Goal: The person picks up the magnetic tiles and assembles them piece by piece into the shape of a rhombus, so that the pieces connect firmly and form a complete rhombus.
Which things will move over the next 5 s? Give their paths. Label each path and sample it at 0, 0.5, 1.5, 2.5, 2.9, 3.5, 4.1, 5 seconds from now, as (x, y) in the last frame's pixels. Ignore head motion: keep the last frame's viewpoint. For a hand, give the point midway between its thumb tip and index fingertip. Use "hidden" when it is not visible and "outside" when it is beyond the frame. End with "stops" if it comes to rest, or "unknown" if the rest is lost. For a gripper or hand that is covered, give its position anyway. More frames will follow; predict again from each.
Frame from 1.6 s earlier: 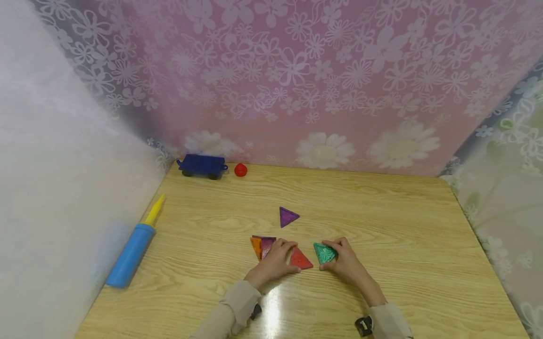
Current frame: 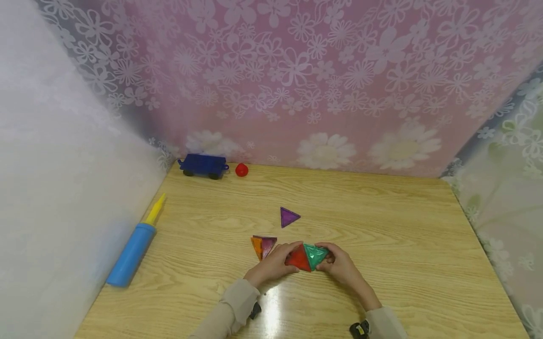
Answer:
purple triangular magnetic tile: (288, 217) (288, 217) (288, 217) (288, 217) (288, 217) (303, 226) (315, 231) (317, 231)
right hand: (321, 255) (321, 257) (314, 257) (302, 224) (301, 222) (317, 229) (328, 235) (319, 230)

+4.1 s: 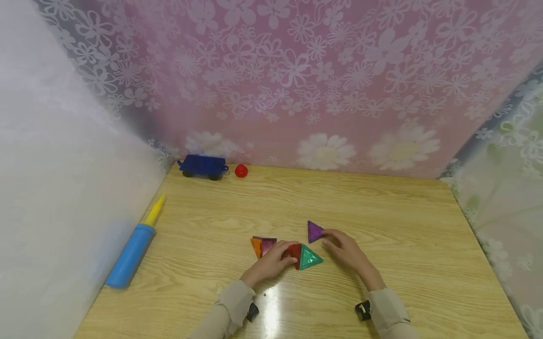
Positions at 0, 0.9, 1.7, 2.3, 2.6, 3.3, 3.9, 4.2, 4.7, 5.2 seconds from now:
red triangular magnetic tile: (294, 253) (295, 253) (295, 253) (295, 252) (295, 253) (297, 248) (300, 248) stops
purple triangular magnetic tile: (315, 232) (316, 231) (322, 237) (316, 241) (316, 242) (316, 244) (316, 246) hidden hidden hidden
right hand: (328, 236) (318, 230) (323, 233) (318, 238) (318, 240) (316, 241) stops

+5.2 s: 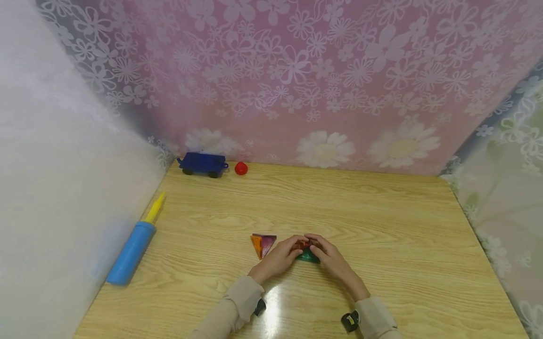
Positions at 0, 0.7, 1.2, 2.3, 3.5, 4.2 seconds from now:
green triangular magnetic tile: (309, 256) (306, 256) (301, 254) (300, 251) stops
orange and purple magnetic tile pyramid: (262, 243) (262, 243) (262, 243) (263, 245) (280, 248) (287, 250)
left hand: (311, 245) (310, 243) (305, 237) (268, 239) (287, 243) (296, 245)

